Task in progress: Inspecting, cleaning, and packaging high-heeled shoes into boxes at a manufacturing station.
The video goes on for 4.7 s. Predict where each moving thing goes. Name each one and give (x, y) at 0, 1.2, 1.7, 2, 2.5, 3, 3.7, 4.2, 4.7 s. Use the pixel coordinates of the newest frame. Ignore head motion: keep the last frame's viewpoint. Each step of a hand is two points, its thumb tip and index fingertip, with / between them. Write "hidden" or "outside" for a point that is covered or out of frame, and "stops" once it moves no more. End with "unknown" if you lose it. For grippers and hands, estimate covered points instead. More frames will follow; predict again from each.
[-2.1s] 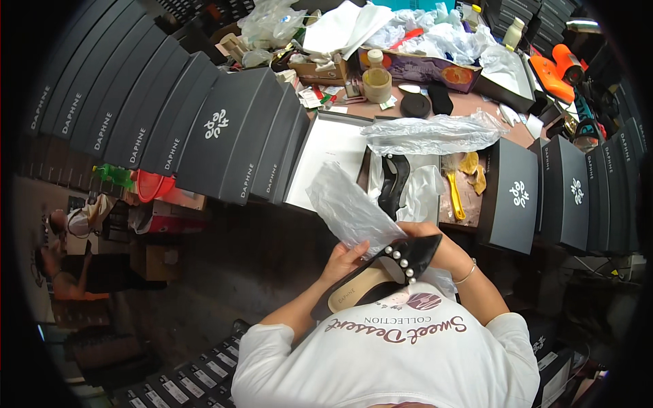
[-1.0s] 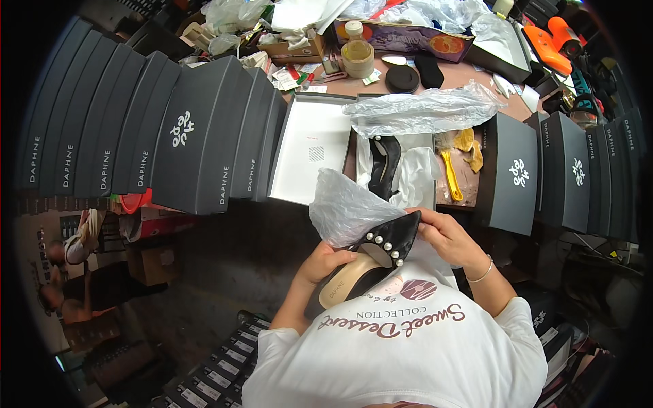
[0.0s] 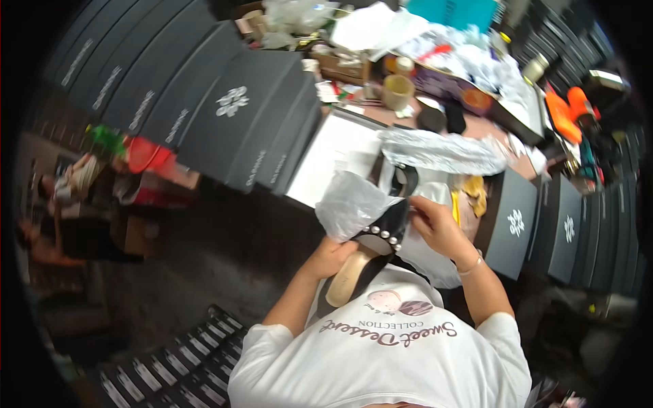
black high-heeled shoe with pearls: (367, 253) (361, 262) (359, 270) (360, 270) (349, 257) (348, 254) (341, 236) (360, 254) (370, 257)
translucent plastic wrap: (357, 209) (395, 223) (387, 250) (387, 249) (372, 232) (386, 220) (360, 199) (357, 200) (366, 220)
left hand: (356, 245)/(367, 226) (370, 230)/(368, 198) (370, 255)/(376, 223) (370, 254)/(379, 223) (345, 233)/(356, 208) (348, 228)/(348, 200) (340, 210)/(335, 185) (352, 216)/(346, 200) (363, 225)/(353, 195)
right hand: (415, 216)/(409, 205) (376, 265)/(383, 250) (411, 223)/(407, 217) (417, 221)/(413, 216) (395, 261)/(389, 254) (357, 262)/(356, 244) (392, 178)/(395, 176) (353, 226)/(358, 221) (386, 262)/(382, 240)

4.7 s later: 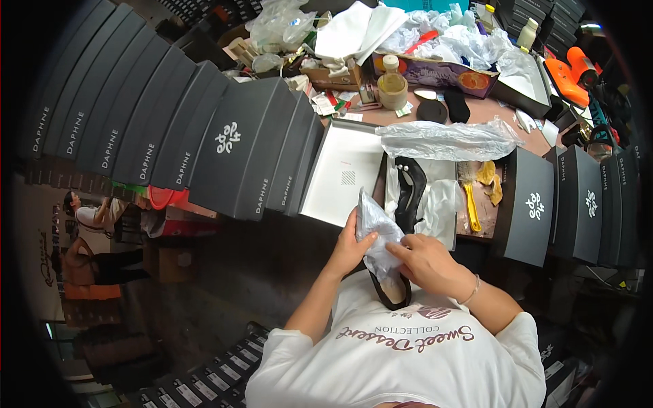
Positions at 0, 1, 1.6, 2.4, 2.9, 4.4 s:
black high-heeled shoe with pearls: (386, 265) (379, 265) (384, 257) (384, 250) (340, 175) (340, 175)
translucent plastic wrap: (377, 230) (358, 220) (369, 211) (374, 206) (335, 142) (335, 142)
translucent plastic wrap: (448, 140) (448, 140) (448, 140) (448, 140) (448, 140) (405, 238)
left hand: (376, 235)/(362, 207) (366, 233)/(350, 205) (368, 227)/(352, 195) (380, 223)/(355, 191) (313, 180)/(287, 166) (334, 235)/(337, 234)
right hand: (400, 269)/(393, 249) (377, 247)/(370, 204) (390, 229)/(387, 199) (392, 228)/(391, 198) (441, 178)/(446, 144) (464, 239)/(465, 224)

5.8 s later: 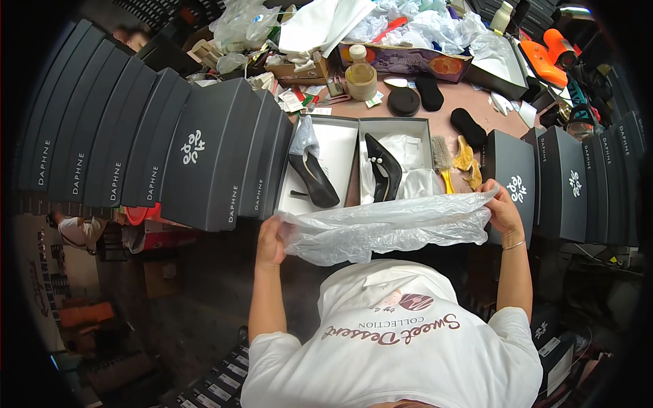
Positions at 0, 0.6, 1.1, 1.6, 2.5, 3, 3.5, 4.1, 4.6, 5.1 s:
black high-heeled shoe with pearls: (384, 169) (384, 169) (384, 169) (384, 169) (384, 169) (384, 169) (384, 169) (384, 169) (377, 169) (371, 164)
translucent plastic wrap: (386, 226) (392, 217) (411, 156) (362, 194) (391, 199) (398, 216) (390, 226) (370, 237) (362, 199) (367, 196)
left hand: (274, 214)/(290, 213) (308, 225)/(306, 222) (380, 188)/(372, 170) (305, 211)/(294, 203) (317, 189)/(318, 189) (316, 208)/(321, 199) (303, 209)/(308, 212) (283, 217)/(286, 212) (296, 210)/(296, 204) (354, 183)/(369, 172)
right hand: (480, 195)/(485, 193) (479, 188)/(478, 184) (486, 167)/(470, 132) (420, 190)/(419, 183) (466, 202)/(473, 186) (481, 211)/(477, 191) (481, 213)/(476, 211) (396, 223)/(398, 217) (383, 189)/(385, 184) (401, 186)/(398, 186)

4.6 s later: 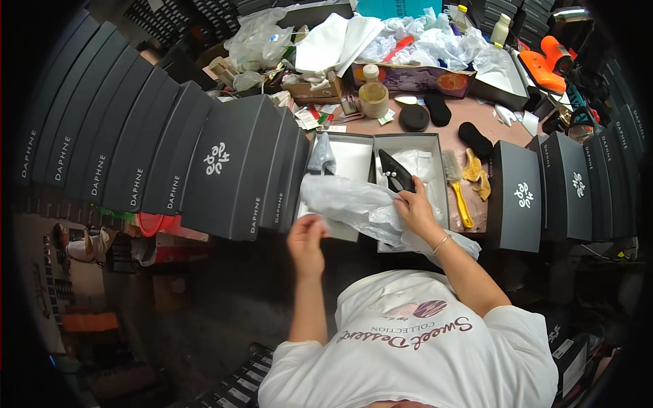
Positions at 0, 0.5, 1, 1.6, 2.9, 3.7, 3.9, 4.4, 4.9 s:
black high-heeled shoe with pearls: (397, 177) (399, 165) (373, 236) (407, 287) (388, 282) (393, 276) (390, 277) (390, 264) (385, 261)
translucent plastic wrap: (377, 212) (384, 207) (431, 153) (391, 238) (387, 258) (412, 267) (408, 264) (374, 213) (376, 219)
left hand: (316, 222)/(316, 216) (371, 196)/(384, 186) (377, 228)/(377, 208) (382, 247)/(400, 237) (380, 251)/(383, 235) (386, 269)/(391, 241) (378, 265)/(379, 238) (371, 233)/(358, 208) (381, 219)/(360, 203)
right hand: (398, 201)/(400, 197) (416, 196)/(413, 196) (475, 160)/(475, 155) (423, 256)/(400, 236) (404, 256)/(386, 246) (426, 236)/(425, 232) (427, 233)/(430, 232) (375, 234)/(383, 231) (391, 232)/(399, 233)

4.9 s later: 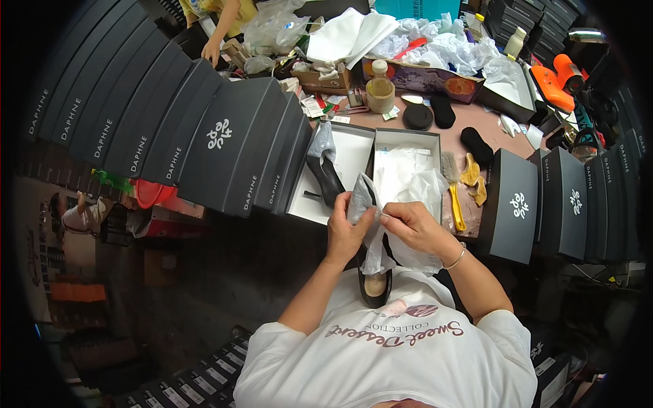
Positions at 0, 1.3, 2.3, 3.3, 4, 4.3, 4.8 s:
black high-heeled shoe with pearls: (324, 171) (324, 171) (324, 171) (324, 169) (346, 186) (364, 200) (363, 207)
black high-heeled shoe with pearls: (371, 250) (366, 255) (372, 253) (392, 186) (394, 182) (412, 203) (412, 217)
translucent plastic wrap: (322, 141) (322, 141) (322, 141) (322, 140) (345, 158) (367, 157) (372, 163)
translucent plastic wrap: (367, 209) (353, 210) (364, 202) (398, 149) (395, 146) (417, 154) (429, 163)
left hand: (373, 210)/(354, 193) (354, 224)/(341, 191) (359, 221)/(347, 190) (332, 181)/(310, 160) (339, 200)/(337, 189) (345, 226)/(342, 198) (344, 236)/(340, 201)
right hand: (381, 223)/(389, 225) (371, 228)/(367, 207) (377, 227)/(378, 192) (398, 184)/(410, 174) (400, 195)/(416, 176) (416, 231)/(433, 191) (416, 241)/(432, 199)

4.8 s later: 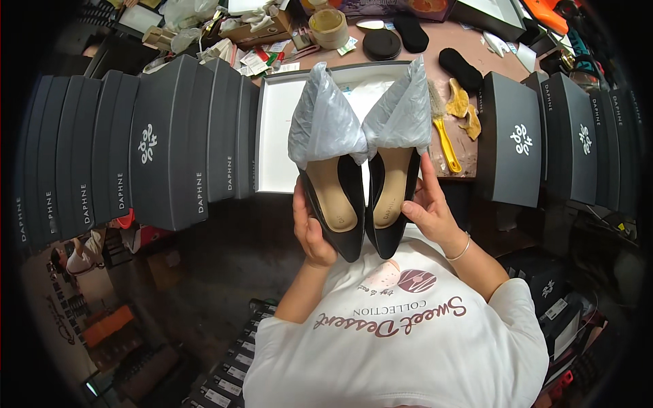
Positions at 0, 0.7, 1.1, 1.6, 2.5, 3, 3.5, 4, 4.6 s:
black high-heeled shoe with pearls: (330, 173) (322, 153) (341, 174) (336, 163) (356, 179) (336, 197) (287, 172) (277, 129) (277, 129)
black high-heeled shoe with pearls: (395, 168) (387, 131) (396, 164) (392, 151) (367, 108) (367, 108) (367, 108) (374, 102) (341, 212)
translucent plastic wrap: (324, 122) (346, 199) (356, 240) (352, 228) (361, 238) (327, 232) (298, 226) (274, 166) (274, 166)
translucent plastic wrap: (401, 112) (412, 197) (414, 249) (406, 230) (383, 185) (365, 154) (365, 154) (363, 156) (331, 291)
black oblong cleaning sponge: (461, 69) (461, 69) (461, 69) (461, 69) (360, 158) (343, 166) (386, 124) (396, 155) (374, 128)
left hand: (312, 220)/(300, 173) (320, 195)/(325, 165) (306, 172)/(336, 156) (302, 169)/(326, 153) (353, 178)/(335, 138) (345, 210)/(331, 165) (295, 177)/(272, 137) (358, 96)/(355, 75) (355, 200)/(369, 201)
right hand: (402, 207)/(415, 146) (405, 162)/(394, 142) (413, 145)/(384, 139) (407, 135)/(382, 125) (388, 146)/(364, 133) (379, 169)/(357, 158) (399, 138)/(383, 121) (403, 160)/(401, 142) (389, 150)/(370, 143)

